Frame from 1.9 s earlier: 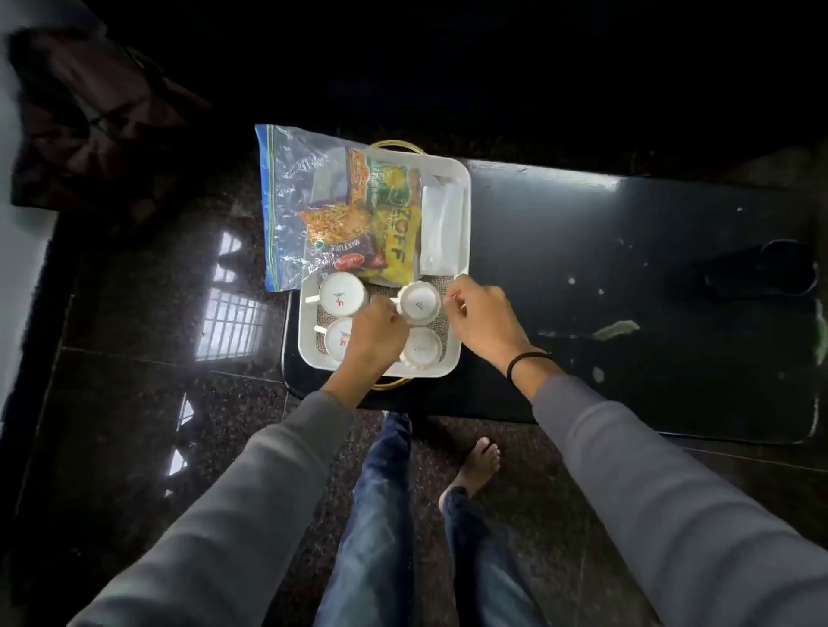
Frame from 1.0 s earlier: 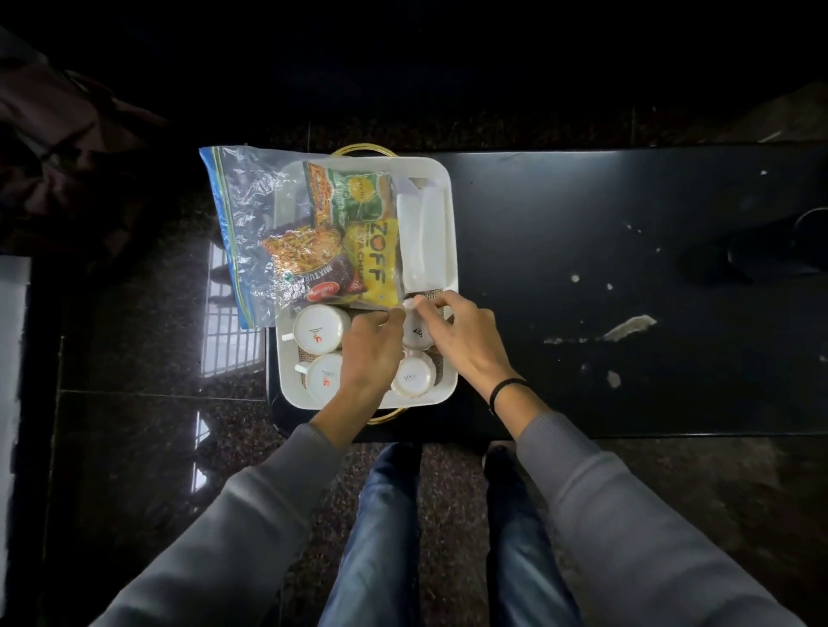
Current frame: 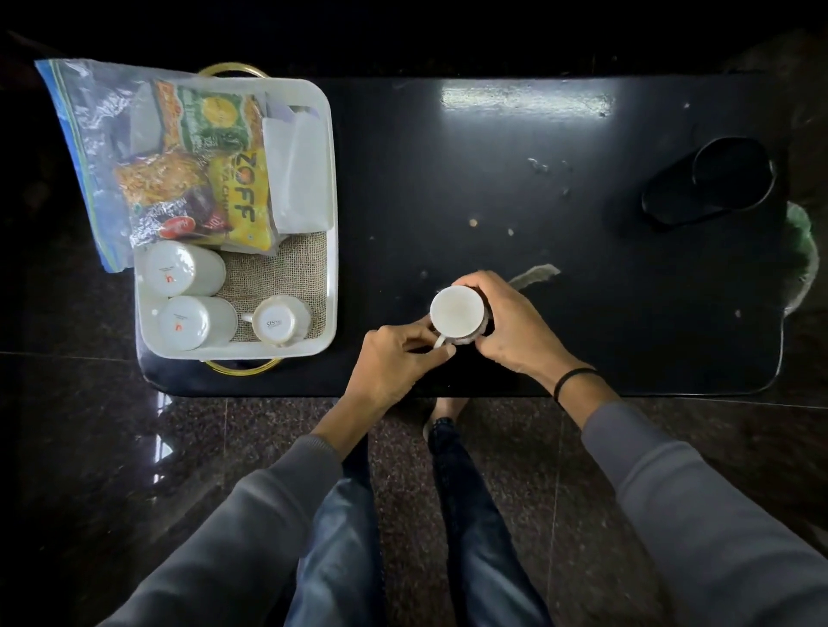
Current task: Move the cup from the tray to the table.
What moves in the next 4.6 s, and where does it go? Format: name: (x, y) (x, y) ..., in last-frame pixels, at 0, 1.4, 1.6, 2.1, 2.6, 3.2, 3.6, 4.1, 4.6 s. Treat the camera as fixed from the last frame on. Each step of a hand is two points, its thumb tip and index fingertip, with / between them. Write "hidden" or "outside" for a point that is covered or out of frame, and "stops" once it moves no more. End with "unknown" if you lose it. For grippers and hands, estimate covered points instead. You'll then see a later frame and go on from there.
small white patterned cup: (279, 321) (279, 321) (281, 317) (307, 286) (529, 295) (553, 326) (551, 324) (554, 329) (539, 328)
left hand: (451, 353)/(446, 348) (303, 331)/(264, 295) (302, 334)/(258, 292) (328, 273)/(308, 306) (508, 265)/(514, 320) (528, 363)/(524, 325) (521, 364)/(508, 317) (503, 346)/(501, 317) (299, 301)/(289, 280)
right hand: (478, 344)/(456, 293) (331, 303)/(310, 282) (283, 302)/(290, 300) (311, 244)/(313, 265) (517, 303)/(535, 271) (529, 337)/(572, 313) (526, 330)/(571, 306) (552, 305)/(563, 299) (312, 294)/(321, 296)

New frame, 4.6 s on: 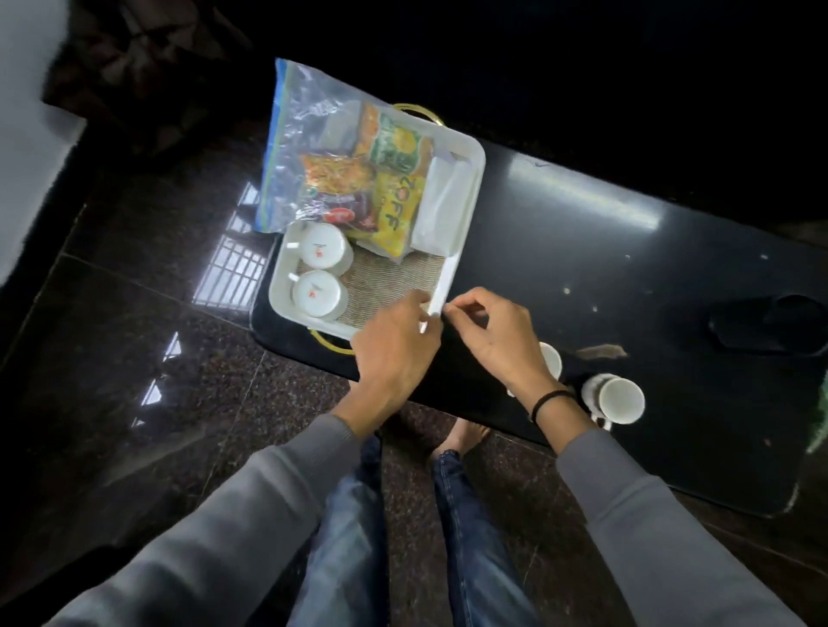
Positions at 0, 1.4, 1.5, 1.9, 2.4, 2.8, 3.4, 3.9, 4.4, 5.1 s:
tall white mug: (320, 293) (407, 298) (442, 294) (539, 290) (548, 288) stops
tall white mug: (325, 248) (325, 248) (325, 248) (325, 248) (325, 248) (325, 248) (325, 248) (324, 247) (340, 251) (554, 305)
left hand: (433, 309)/(424, 288) (420, 280)/(388, 287) (436, 266)/(425, 294) (498, 280)/(507, 304) (517, 304)/(525, 279) (523, 303)/(531, 278) (482, 281)/(490, 268) (307, 240)/(293, 245) (313, 227)/(310, 236) (536, 272)/(525, 294)
right hand: (448, 306)/(449, 310) (422, 278)/(420, 271) (442, 288)/(447, 264) (519, 283)/(553, 273) (524, 287)/(567, 274) (523, 289)/(570, 278) (491, 270)/(531, 254) (321, 265)/(341, 231) (306, 265)/(334, 224) (579, 280)/(546, 299)

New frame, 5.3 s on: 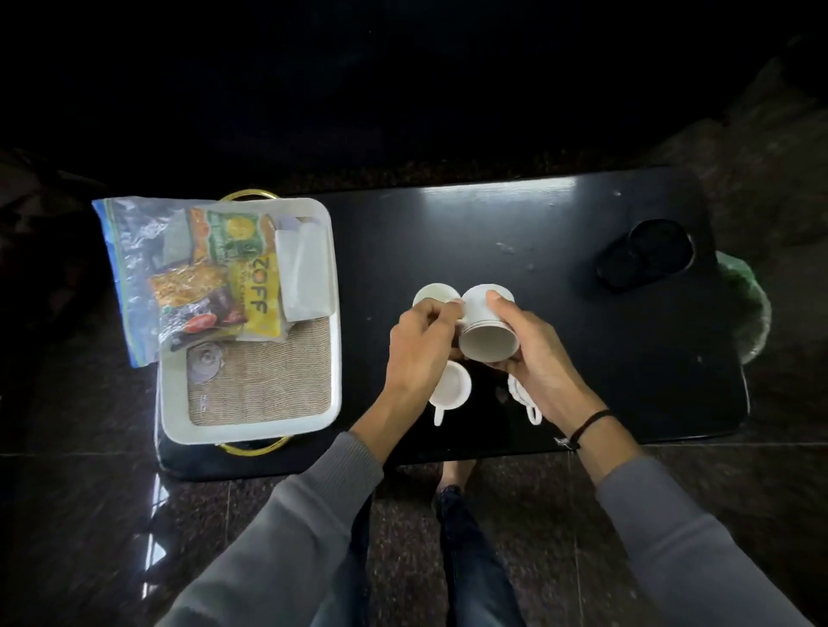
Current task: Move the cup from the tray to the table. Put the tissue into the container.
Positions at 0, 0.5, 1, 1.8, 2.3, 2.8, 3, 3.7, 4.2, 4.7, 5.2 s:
tall white mug: (488, 323) (548, 290) (525, 309) stops
white folded tissue: (303, 270) (303, 270) (303, 270) (303, 270) (303, 270) (300, 254) (304, 255) (294, 269) (326, 264) (390, 231) (559, 242)
left hand: (454, 304)/(462, 319) (510, 318)/(511, 317) (508, 338)/(505, 305) (460, 304)/(472, 289) (275, 307)/(285, 295) (264, 306)/(270, 298) (273, 298)/(277, 293) (279, 256)/(297, 265) (293, 262)/(306, 258) (379, 220)/(400, 228) (550, 212)/(538, 217)
right hand: (489, 298)/(475, 318) (532, 294)/(559, 275) (506, 323)/(538, 290) (475, 279)/(489, 259) (277, 279)/(292, 272) (278, 286)/(310, 266) (295, 283)/(315, 268) (293, 279)/(309, 271) (350, 255)/(348, 255) (382, 251)/(389, 242) (577, 245)/(580, 238)

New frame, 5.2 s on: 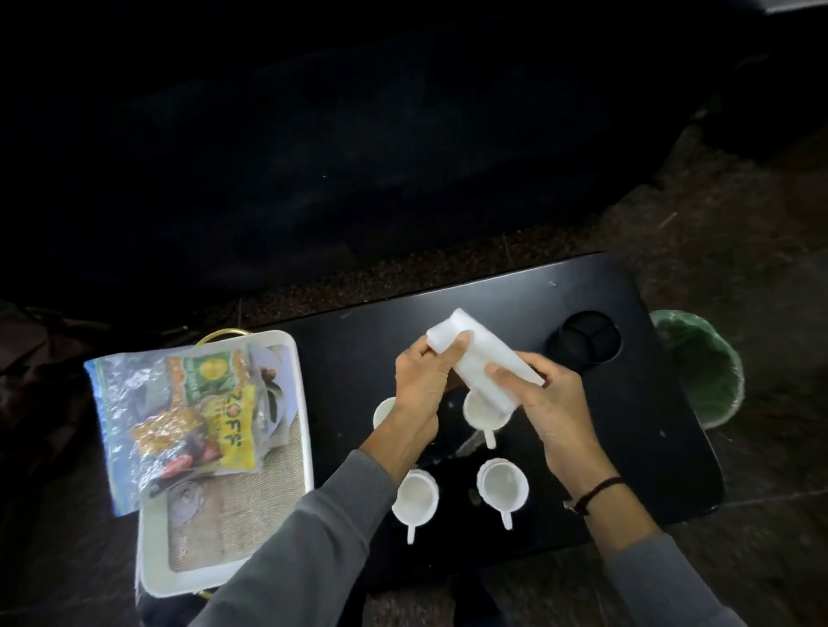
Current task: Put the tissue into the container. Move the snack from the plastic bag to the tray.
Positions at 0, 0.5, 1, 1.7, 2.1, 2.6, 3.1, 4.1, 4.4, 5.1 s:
white folded tissue: (483, 358) (606, 343) (589, 341) (597, 338) stops
clear zip bag with blue seal: (175, 420) (175, 420) (175, 420) (175, 420) (175, 420) (175, 420) (175, 420) (123, 423) (137, 431) (158, 442)
green and orange snack packet: (210, 375) (210, 375) (210, 375) (210, 375) (210, 375) (210, 375) (210, 375) (171, 370) (174, 372) (185, 374)
maroon mixture snack packet: (172, 445) (172, 445) (172, 445) (172, 445) (172, 445) (172, 445) (172, 445) (132, 475) (153, 479) (142, 467)
left hand: (468, 335)/(463, 336) (546, 340)/(542, 341) (567, 345)/(572, 343) (570, 348)/(548, 348) (511, 385)/(501, 385) (285, 415)/(284, 416) (84, 459)/(82, 453) (77, 457)/(83, 448) (96, 469)/(104, 457) (91, 439)/(113, 446)
right hand: (493, 365)/(496, 355) (641, 347)/(636, 337) (612, 329)/(614, 321) (598, 351)/(635, 346) (544, 394)/(562, 389) (297, 417)/(309, 406) (138, 429)/(151, 415) (27, 429)/(72, 425) (77, 431)/(93, 442) (99, 432)/(114, 426)

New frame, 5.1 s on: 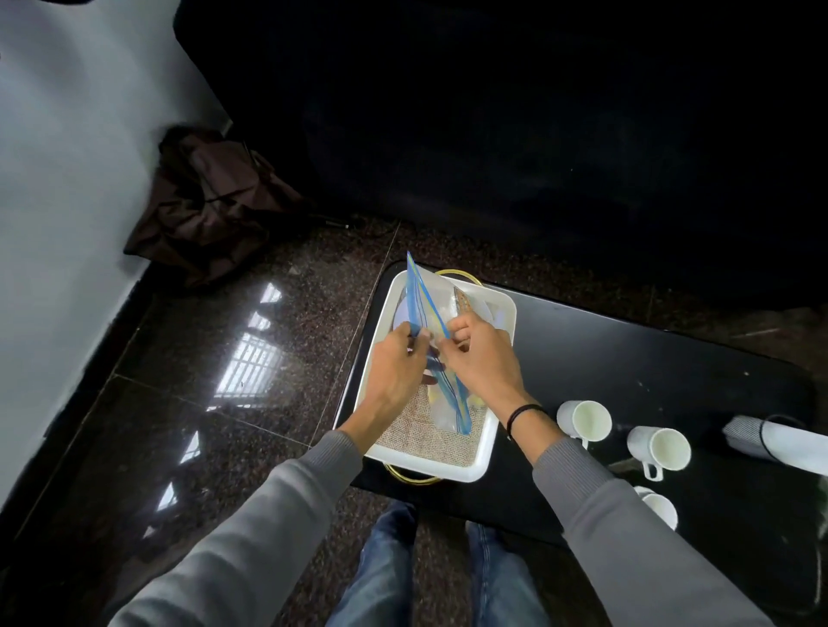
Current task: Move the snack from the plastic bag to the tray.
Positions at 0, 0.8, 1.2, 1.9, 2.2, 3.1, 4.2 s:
clear zip bag with blue seal: (441, 352) (440, 352) (458, 369) (468, 376) (430, 358) (452, 361) (460, 392)
green and orange snack packet: (463, 305) hidden hidden hidden hidden hidden (405, 415)
maroon mixture snack packet: (447, 370) (452, 357) (455, 354) (451, 374) (427, 347) (455, 363) (415, 368)
yellow Zoff snack packet: hidden (450, 389) (473, 380) (476, 366) (461, 342) (459, 339) (392, 344)
left hand: (423, 332)/(428, 343) (404, 335)/(377, 290) (422, 312)/(418, 308) (434, 376)/(418, 392) (365, 346)/(375, 370) (396, 362)/(412, 361) (408, 387)/(410, 368)
right hand: (442, 333)/(445, 332) (491, 329)/(490, 329) (500, 314)/(492, 305) (508, 370)/(532, 341) (505, 345)/(481, 319) (511, 311)/(504, 293) (484, 414)/(471, 422)

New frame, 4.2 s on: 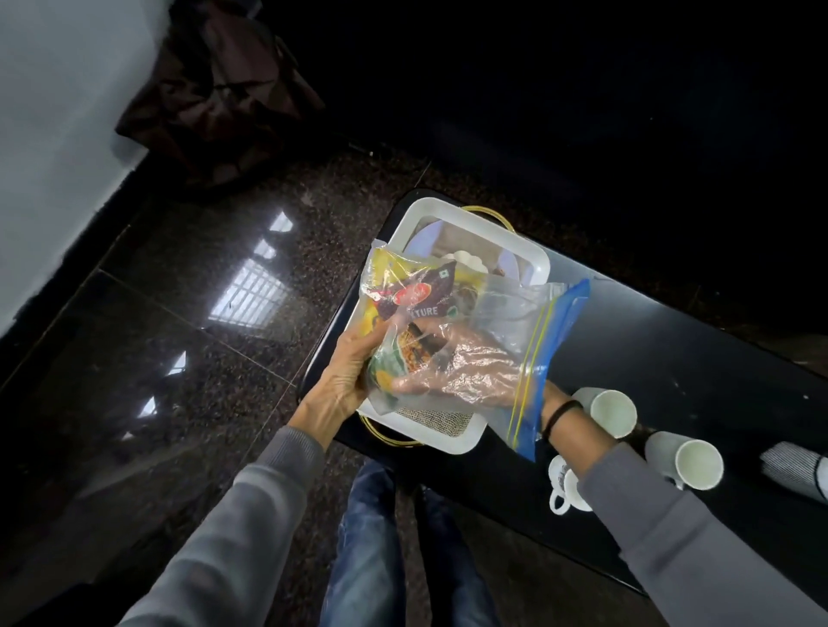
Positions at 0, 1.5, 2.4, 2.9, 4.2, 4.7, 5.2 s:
clear zip bag with blue seal: (466, 349) (388, 335) (430, 362) (404, 343) (355, 350) (386, 356) (392, 369)
green and orange snack packet: (392, 359) (493, 249) (489, 263) stops
maroon mixture snack packet: (417, 310) (344, 324) (394, 345) (498, 308) (480, 318) stops
yellow Zoff snack packet: (395, 278) (317, 291) (347, 319) (352, 339) (308, 339) (353, 347) (385, 347)
left hand: (403, 326)/(410, 310) (312, 317)/(329, 310) (354, 331)/(367, 320) (326, 336)/(332, 326) (282, 342)/(312, 335) (326, 337)/(349, 334) (300, 330)/(328, 336)
right hand: (492, 378)/(475, 383) (495, 259)/(526, 266) (466, 384)/(450, 380) (491, 320)/(511, 283) (500, 313)/(518, 305) (412, 341)/(395, 337) (411, 348)/(399, 347)

